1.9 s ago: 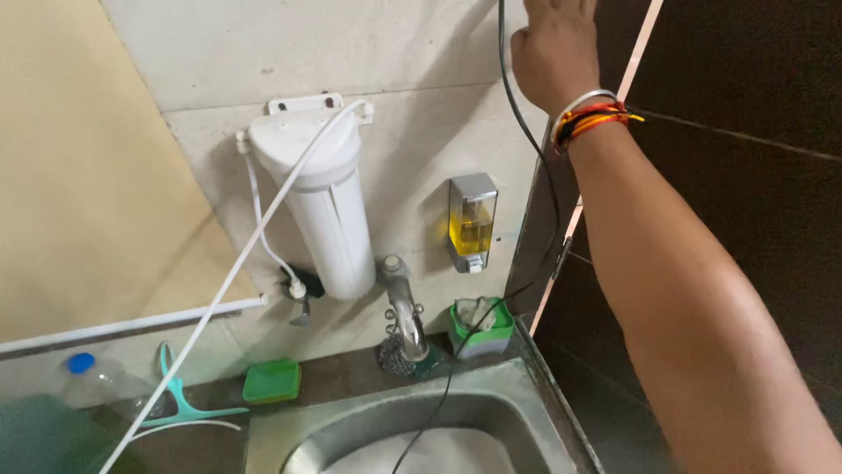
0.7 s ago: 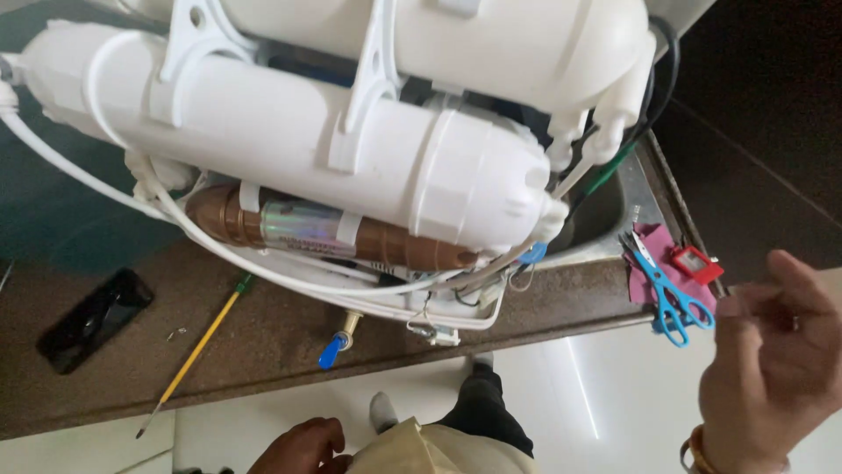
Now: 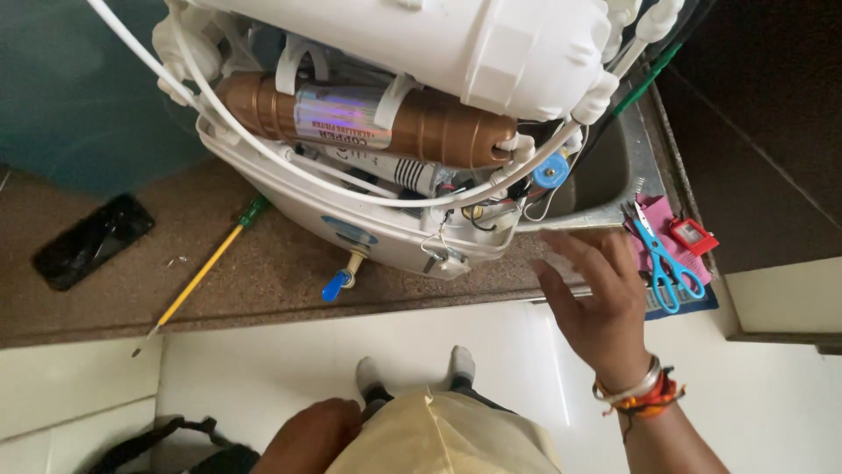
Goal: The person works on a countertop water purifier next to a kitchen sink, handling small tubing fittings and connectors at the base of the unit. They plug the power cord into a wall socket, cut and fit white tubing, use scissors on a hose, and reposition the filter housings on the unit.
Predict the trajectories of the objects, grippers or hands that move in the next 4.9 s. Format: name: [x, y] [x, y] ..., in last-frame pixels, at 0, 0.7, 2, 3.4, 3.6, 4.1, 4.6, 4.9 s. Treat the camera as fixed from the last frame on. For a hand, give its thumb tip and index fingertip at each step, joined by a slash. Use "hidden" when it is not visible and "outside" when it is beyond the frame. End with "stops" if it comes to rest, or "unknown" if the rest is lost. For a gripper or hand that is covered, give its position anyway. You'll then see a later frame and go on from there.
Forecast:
small white wire connector plug: [435, 253] hidden hidden [498, 222] [497, 224] [493, 223] [503, 231] [510, 232]
white wire connector socket: [453, 267] hidden hidden [526, 219] [529, 222] [524, 227] stops
left hand: [363, 435]/[351, 431] [486, 247]/[490, 220] [492, 218]/[495, 221] [502, 222]/[501, 240] [498, 226]/[492, 243] [496, 225]/[498, 233] [507, 233]/[506, 238] [511, 253]/[504, 233]
right hand: [537, 266]/[547, 233] [521, 232]/[505, 212] [526, 231]/[516, 206] [533, 234]/[534, 207] [535, 237]/[534, 210] [532, 242]/[528, 214] [534, 243]/[536, 216] [533, 246]/[534, 220]

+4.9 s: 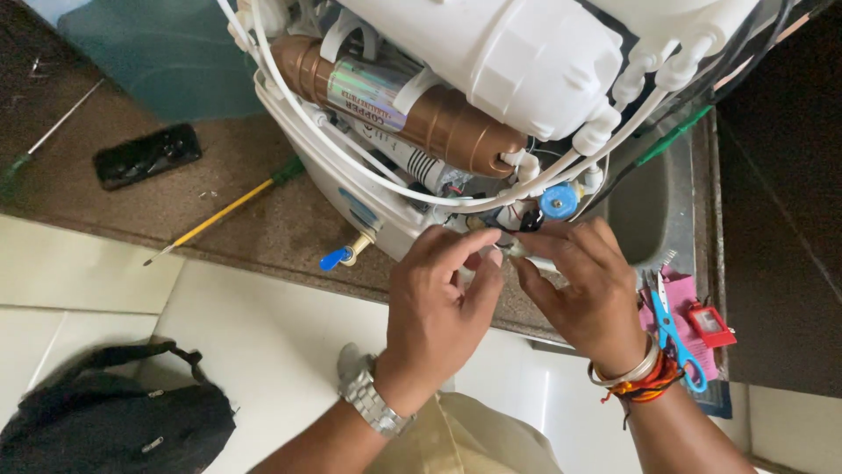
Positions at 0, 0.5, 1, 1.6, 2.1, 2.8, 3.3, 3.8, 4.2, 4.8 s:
white wire connector socket: [516, 246] [513, 249] [512, 247] [508, 239] hidden hidden [509, 250] [506, 245] [504, 239] [500, 229]
left hand: [491, 258]/[491, 238] [502, 254]/[497, 243] [491, 262]/[492, 243] [492, 246]/[484, 247] [490, 247]/[473, 251] [489, 246]/[473, 249] [487, 249]/[465, 251] [484, 250]/[471, 249] [487, 250]/[468, 250] [481, 241]/[460, 246]
right hand: [521, 264]/[526, 236] [519, 269]/[518, 239] [520, 268]/[514, 239] [519, 266]/[511, 231] [521, 263]/[510, 230] [519, 260]/[506, 234] [521, 259]/[512, 237] [515, 260]/[510, 235] [508, 267]/[505, 234] [554, 275]/[535, 244]

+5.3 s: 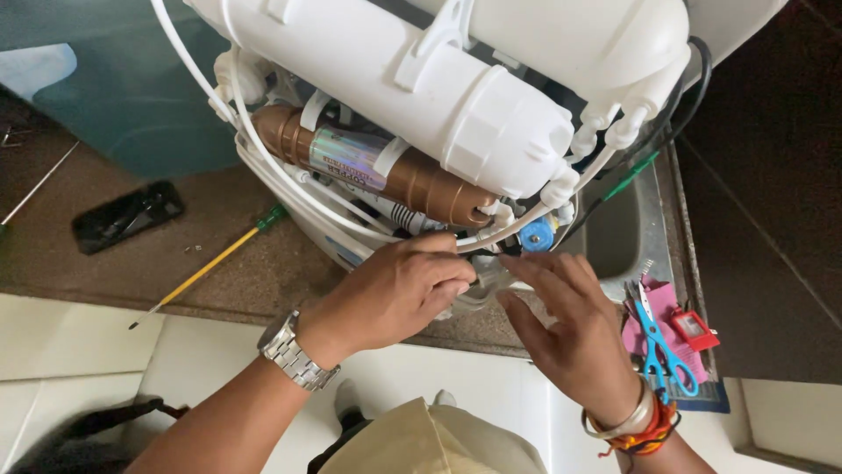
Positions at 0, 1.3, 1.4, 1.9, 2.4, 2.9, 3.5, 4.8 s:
left hand: [463, 290]/[462, 284] [436, 276]/[439, 258] [428, 276]/[433, 259] [426, 278]/[429, 264] [435, 265]/[440, 250] [433, 258]/[440, 247] [431, 263]/[438, 251] [444, 266]/[446, 255]
right hand: [503, 301]/[509, 259] [455, 305]/[459, 273] [450, 299]/[455, 274] [470, 285]/[467, 274] [462, 278]/[467, 268] [456, 276]/[458, 264] [457, 280]/[460, 269] [466, 274]/[465, 273]

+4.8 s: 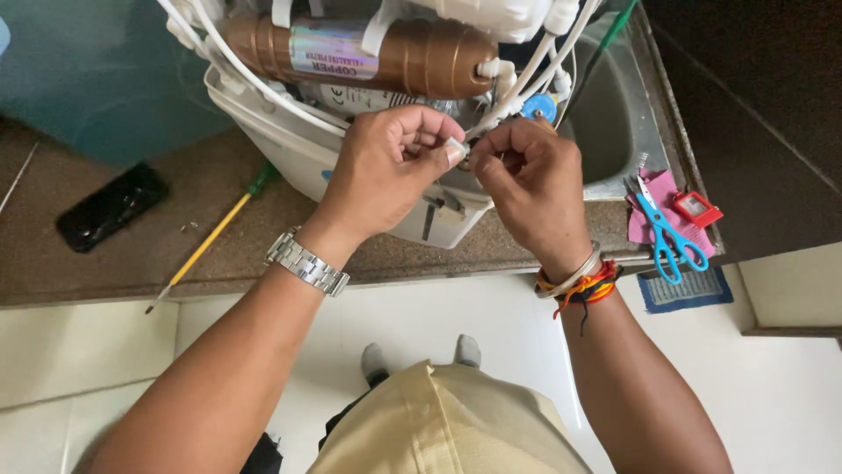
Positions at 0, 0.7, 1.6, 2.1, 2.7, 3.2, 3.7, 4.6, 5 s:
left hand: [460, 152]/[460, 142] [456, 146]/[457, 136] [460, 151]/[458, 140] [453, 150]/[452, 139] [452, 139]/[455, 133] [451, 137]/[455, 130] [452, 144]/[456, 135] stops
right hand: [483, 161]/[482, 161] [477, 159]/[481, 149] [487, 158]/[485, 159] [477, 153]/[482, 151] [481, 151]/[483, 149] [485, 151]/[488, 151] [473, 155]/[482, 153] [474, 155]/[480, 156] [508, 156]/[508, 144]

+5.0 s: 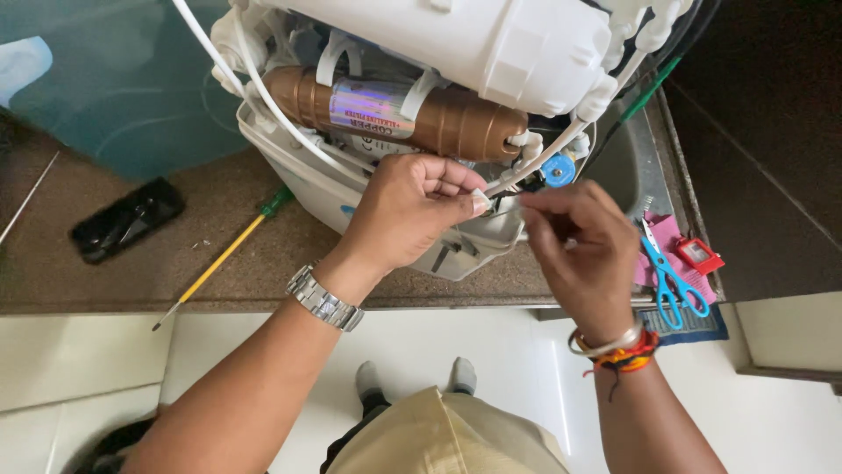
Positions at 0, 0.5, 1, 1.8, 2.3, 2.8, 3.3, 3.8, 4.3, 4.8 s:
small white wire connector plug: [480, 201] [478, 202] [498, 208] [512, 217] [542, 214] [534, 230] [525, 242] [523, 247] [527, 235] [525, 228]
white wire connector socket: [508, 205] [508, 205] [508, 205] [526, 218] [542, 217] [537, 212] [539, 233] [537, 237] [540, 231] [540, 225]
left hand: [483, 205]/[482, 193] [481, 206]/[479, 193] [502, 215]/[505, 198] [518, 222]/[535, 181] [527, 233]/[543, 201] [515, 249]/[531, 227] [502, 254]/[522, 232] [503, 262]/[521, 241] [519, 251]/[526, 229] [520, 247]/[521, 225]
right hand: [533, 217]/[535, 206] [575, 317]/[575, 309] [556, 273]/[559, 253] [520, 237]/[536, 202] [546, 223]/[549, 209] [553, 236]/[561, 196] [551, 245]/[546, 220] [550, 248]/[541, 228] [563, 230]/[570, 213] [558, 224]/[549, 206]

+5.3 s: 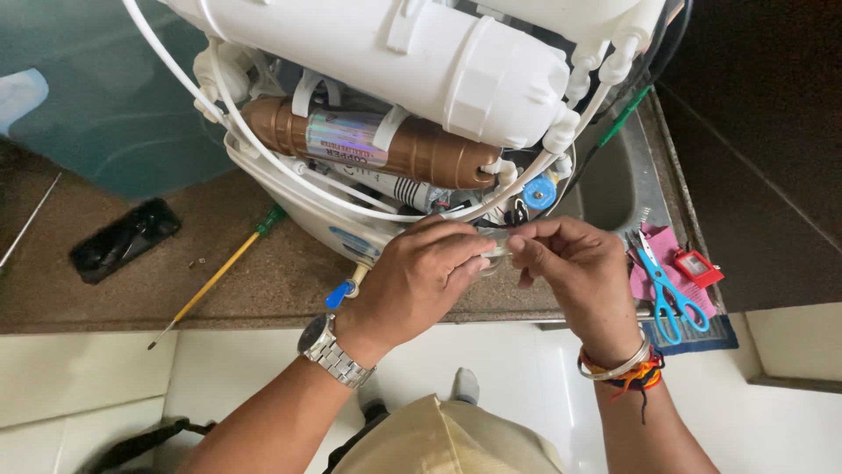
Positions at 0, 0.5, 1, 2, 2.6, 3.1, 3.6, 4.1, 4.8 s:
small white wire connector plug: [495, 248] [491, 243] [492, 242] [491, 238] [496, 241] [497, 241] [494, 233] [499, 231] hidden
left hand: [484, 265]/[490, 243] [483, 260]/[488, 241] [490, 256]/[489, 230] [484, 252]/[484, 232] [487, 256]/[492, 233] [487, 262]/[484, 238] [479, 254]/[475, 240] [473, 252]/[483, 234] [473, 253]/[483, 225]
right hand: [519, 242]/[516, 239] [520, 236]/[516, 240] [513, 252]/[512, 234] [506, 254]/[507, 230] [508, 260]/[514, 226] [512, 256]/[515, 230] [512, 245]/[511, 222] [521, 251]/[511, 224] [511, 250]/[502, 225]

